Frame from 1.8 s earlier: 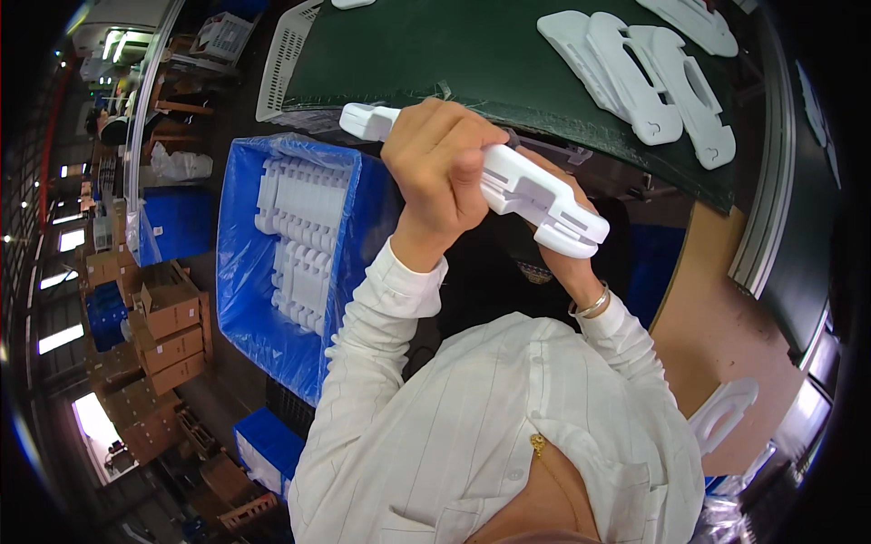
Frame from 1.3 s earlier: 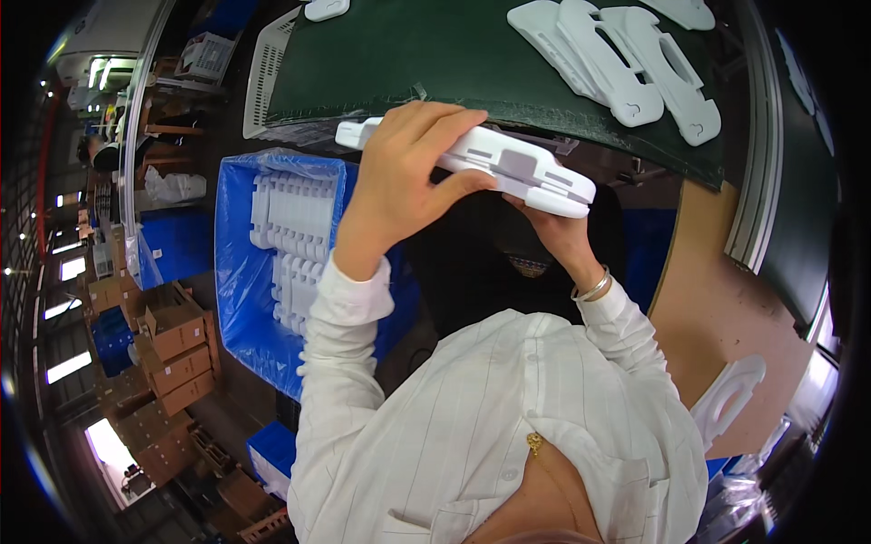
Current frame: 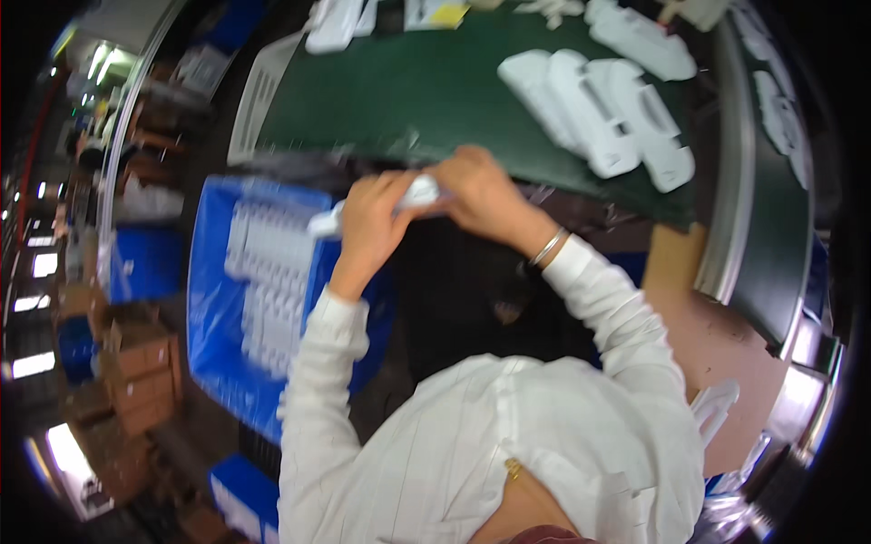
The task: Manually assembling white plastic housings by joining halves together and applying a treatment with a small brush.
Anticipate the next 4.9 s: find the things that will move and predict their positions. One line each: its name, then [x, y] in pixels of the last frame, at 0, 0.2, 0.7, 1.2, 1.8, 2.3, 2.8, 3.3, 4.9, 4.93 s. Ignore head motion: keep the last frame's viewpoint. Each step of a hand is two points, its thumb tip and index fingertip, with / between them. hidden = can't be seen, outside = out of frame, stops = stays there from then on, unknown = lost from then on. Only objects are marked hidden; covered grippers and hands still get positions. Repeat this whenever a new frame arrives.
white plastic housing: [408, 194] [407, 206] [409, 195] [378, 217] [401, 204] [388, 220] [389, 221] [420, 201] [653, 329] [657, 333]
left hand: [415, 207]/[414, 176] [406, 218]/[400, 186] [443, 203]/[437, 163] [449, 206]/[445, 178] [426, 203]/[407, 164] [410, 229]/[400, 200] [400, 234]/[387, 206] [371, 202]/[381, 205] [667, 298]/[664, 330] [676, 315]/[673, 342]
right hand: [440, 203]/[429, 172] [453, 214]/[450, 181] [458, 192]/[454, 166] [463, 200]/[459, 179] [457, 193]/[457, 177] [422, 216]/[414, 184] [435, 225]/[417, 195] [460, 193]/[428, 196] [629, 388]/[661, 378] [631, 398]/[662, 388]

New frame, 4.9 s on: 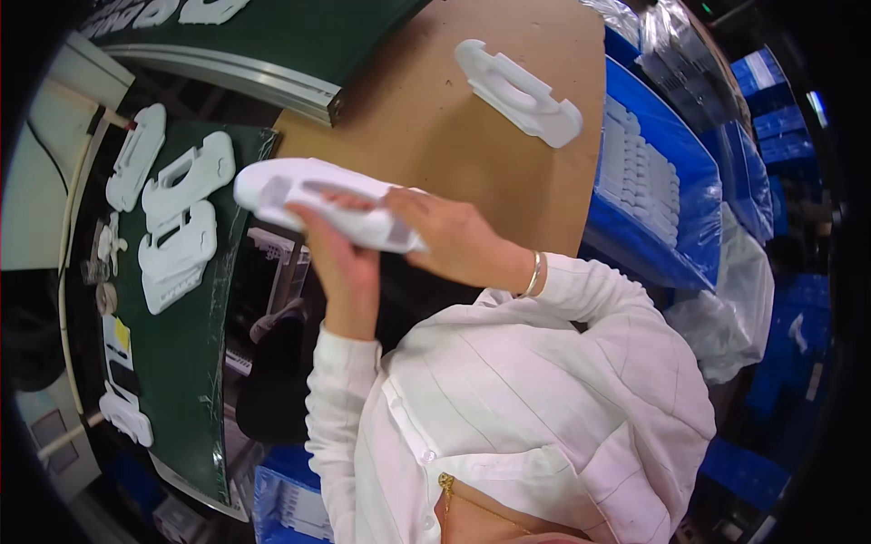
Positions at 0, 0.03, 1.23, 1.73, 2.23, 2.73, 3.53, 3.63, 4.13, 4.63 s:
white plastic housing: [340, 201] [350, 192] [518, 90] stops
white plastic housing cover half: [191, 177] [191, 177] [191, 177] [189, 177] [197, 166] [206, 173] [225, 341] [238, 352] [195, 309] [211, 370]
white ribbed plastic housing half: hidden hidden [165, 212] [165, 212] [188, 199] [186, 200] [242, 366] [255, 373] [227, 396] [211, 387]
left hand: [283, 207]/[329, 198] [301, 193]/[347, 181] [277, 282]/[286, 271] [228, 237]/[196, 230] [220, 238]/[200, 235] [227, 255]/[207, 249] [244, 370]/[202, 358] [260, 382]/[221, 370] [251, 411]/[242, 399] [228, 415]/[218, 384]
right hand: [393, 245]/[382, 201] [413, 234]/[404, 192] [295, 160]/[267, 141] [227, 185]/[195, 170] [228, 186]/[205, 157] [243, 190]/[220, 166] [261, 317]/[248, 326] [269, 328]/[259, 338] [214, 328]/[190, 298] [243, 397]/[207, 350]

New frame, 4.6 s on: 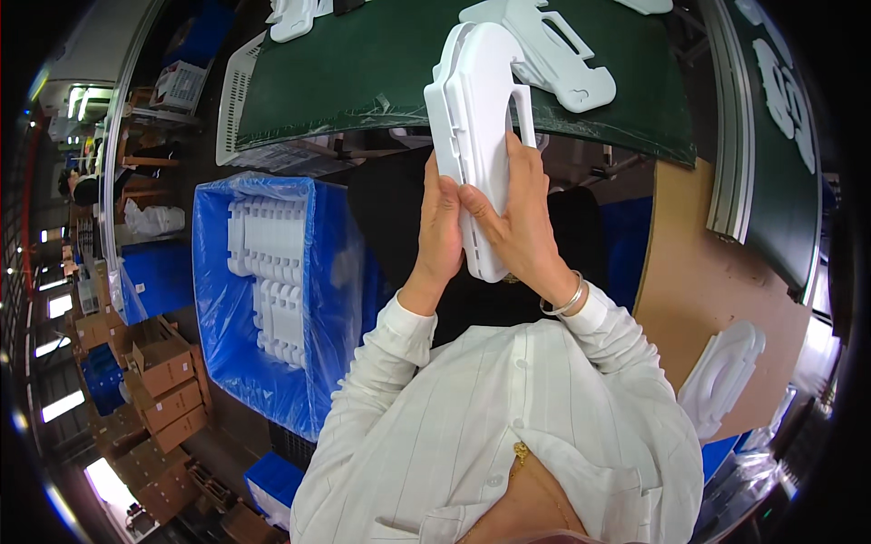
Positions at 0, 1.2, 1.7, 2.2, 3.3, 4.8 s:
white plastic housing cover half: [490, 143] [496, 181] [495, 180] [458, 154] [397, 190] [392, 209]
white ribbed plastic housing half: [450, 136] [452, 175] [455, 169] [422, 151] [414, 161] [405, 186]
left hand: [436, 177]/[452, 142] [438, 175]/[457, 145] [442, 174]/[457, 143] [443, 164]/[428, 137] [326, 149]/[344, 123] [225, 153]/[295, 121]

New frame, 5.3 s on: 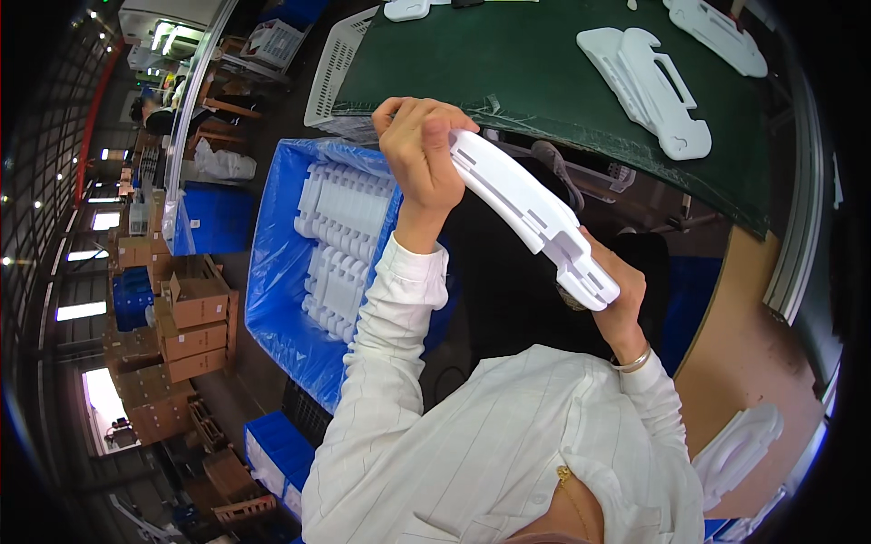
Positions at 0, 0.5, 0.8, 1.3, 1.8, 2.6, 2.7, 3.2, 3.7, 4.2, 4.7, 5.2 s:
white plastic housing cover half: [514, 218] [512, 220] [485, 206] [481, 213] [479, 208] [485, 205] [488, 205] [487, 198] [485, 195] [477, 194] [477, 201] [475, 203]
white ribbed plastic housing half: [525, 199] [523, 202] [492, 191] [491, 200] [483, 194] [487, 193] [489, 192] [489, 183] [489, 181] [480, 182] [481, 188] [478, 191]
left hand: [434, 116]/[467, 132] [440, 127]/[461, 150] [427, 144]/[439, 156] [489, 228]/[497, 187] [481, 216]/[490, 179] [529, 218]/[528, 184] [530, 218]/[530, 186] [515, 198]/[499, 172] [490, 163]/[486, 165] [481, 205]/[481, 171] [486, 206]/[479, 169] [482, 175]/[476, 174]
right hand: [577, 271]/[580, 240] [571, 274]/[572, 244] [549, 259]/[544, 226] [539, 247]/[539, 201] [502, 221]/[501, 185] [541, 216]/[542, 186] [541, 218]/[540, 190] [542, 210]/[544, 190] [517, 201]/[525, 172] [499, 202]/[508, 180] [547, 214]/[546, 185] [534, 221]/[537, 192]

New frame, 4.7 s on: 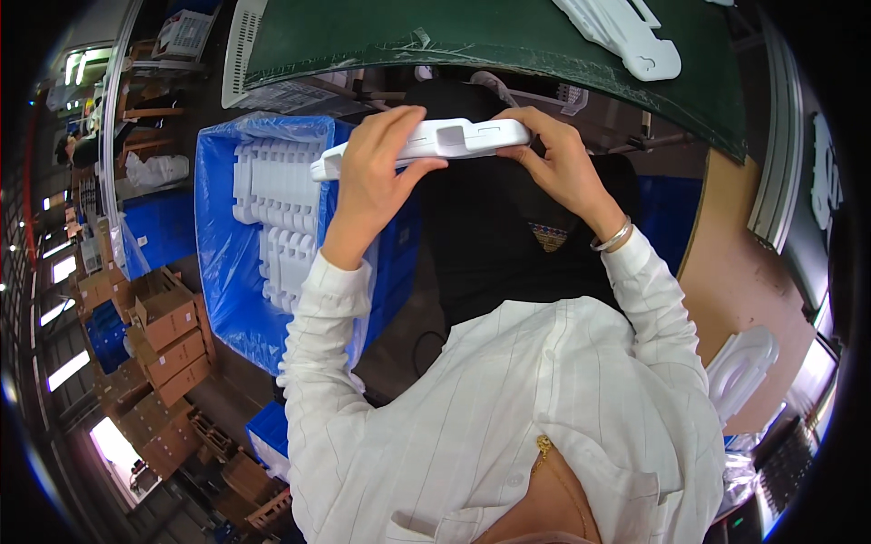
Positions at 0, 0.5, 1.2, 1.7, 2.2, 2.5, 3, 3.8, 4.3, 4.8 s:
white plastic housing cover half: [419, 150] [418, 154] [412, 141] [394, 86] [288, 15] [287, 8] [281, 5] [287, 12] stops
white ribbed plastic housing half: [422, 133] [419, 138] [412, 150] [409, 76] [308, 14] [305, 10] [298, 12] stops
white plastic housing cover half: [630, 30] [630, 30] [630, 30] [630, 30] [630, 30] [630, 30] [630, 30] [679, 57] [651, 32] [559, 86]
white ribbed plastic housing half: [582, 20] [582, 20] [582, 20] [582, 20] [582, 20] [582, 20] [582, 20] [579, 14] [578, 29] [509, 74]
left hand: [432, 154]/[416, 112] [421, 119]/[414, 119] [456, 104]/[444, 115] [479, 137]/[408, 119] [297, 43]/[281, 40] [281, 30]/[266, 26] [267, 33]/[238, 42] [563, 15]/[602, 9] [604, 3]/outside [516, 19]/[564, 32]
right hand: [505, 152]/[500, 119] [491, 162]/[490, 128] [490, 175]/[484, 137] [470, 157]/[453, 117] [501, 133]/[490, 116] [537, 174]/[528, 165] [565, 129]/[558, 117] [681, 54]/[693, 41] [671, 65]/[689, 24] [572, 128]/[595, 53]

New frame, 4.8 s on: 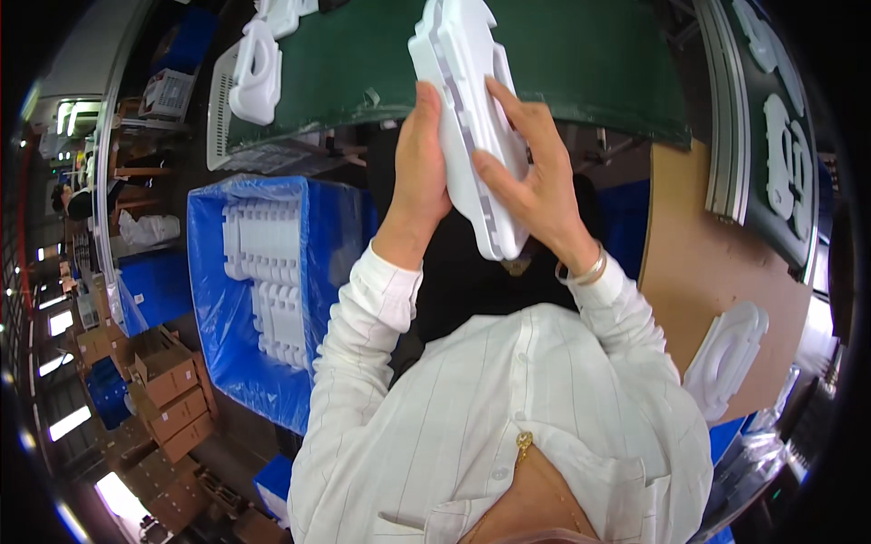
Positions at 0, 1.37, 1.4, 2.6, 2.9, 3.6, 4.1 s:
white plastic housing cover half: [483, 122] [468, 133] [464, 132] [389, 195] [397, 200] [394, 206] [385, 202]
white ribbed plastic housing half: [444, 120] [433, 124] [429, 122] [396, 172] [402, 183] [399, 190] [391, 186]
left hand: [417, 79]/[471, 75] [472, 114]/[466, 101] [463, 114]/[457, 101] [281, 182]/[305, 149] [284, 181]/[310, 166] [270, 169]/[308, 176] [269, 182]/[314, 167]
right hand: [484, 158]/[494, 88] [480, 149]/[471, 115] [487, 144]/[480, 108] [458, 232]/[461, 202] [462, 233]/[461, 205] [464, 230]/[454, 202] [461, 232]/[451, 200]

